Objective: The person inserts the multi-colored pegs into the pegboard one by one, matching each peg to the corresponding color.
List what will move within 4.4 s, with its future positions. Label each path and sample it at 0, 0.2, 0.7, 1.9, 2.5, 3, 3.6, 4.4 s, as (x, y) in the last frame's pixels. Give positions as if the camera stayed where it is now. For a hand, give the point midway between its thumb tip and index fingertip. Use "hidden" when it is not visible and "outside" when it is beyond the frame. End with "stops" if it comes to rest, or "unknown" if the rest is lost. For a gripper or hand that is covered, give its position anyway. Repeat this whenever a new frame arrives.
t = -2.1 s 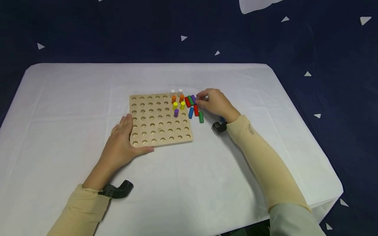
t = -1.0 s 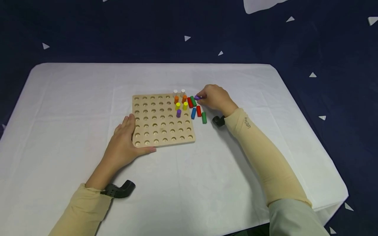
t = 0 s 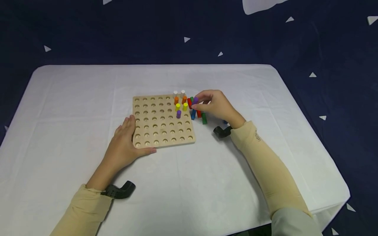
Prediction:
purple peg: (196, 101) (191, 106) (188, 112) stops
green peg: (204, 119) (204, 119) (204, 119) (204, 119) (204, 119) (204, 119) (206, 119) (195, 108)
right hand: (193, 104) (190, 109) (187, 114) (186, 117) (187, 117) (195, 109) (205, 118) (195, 111)

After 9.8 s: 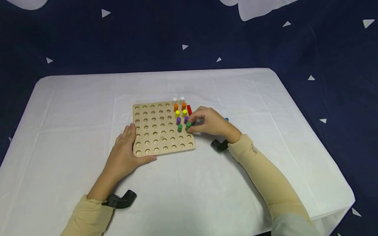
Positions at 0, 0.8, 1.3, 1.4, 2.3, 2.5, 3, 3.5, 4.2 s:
red peg: (200, 116) (200, 116) (204, 112) (204, 112) (202, 112) (203, 111) (198, 119) (184, 129) (181, 132)
right hand: (189, 129) (198, 116) (201, 115) (201, 115) (201, 115) (202, 115) (198, 123) (183, 135) (181, 139)

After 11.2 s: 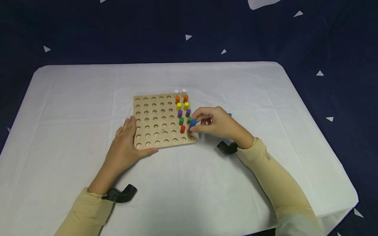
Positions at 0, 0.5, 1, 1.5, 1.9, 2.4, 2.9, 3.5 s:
blue peg: (230, 115) (230, 115) (230, 115) (230, 115) (229, 116) (229, 116) (221, 117) (203, 127)

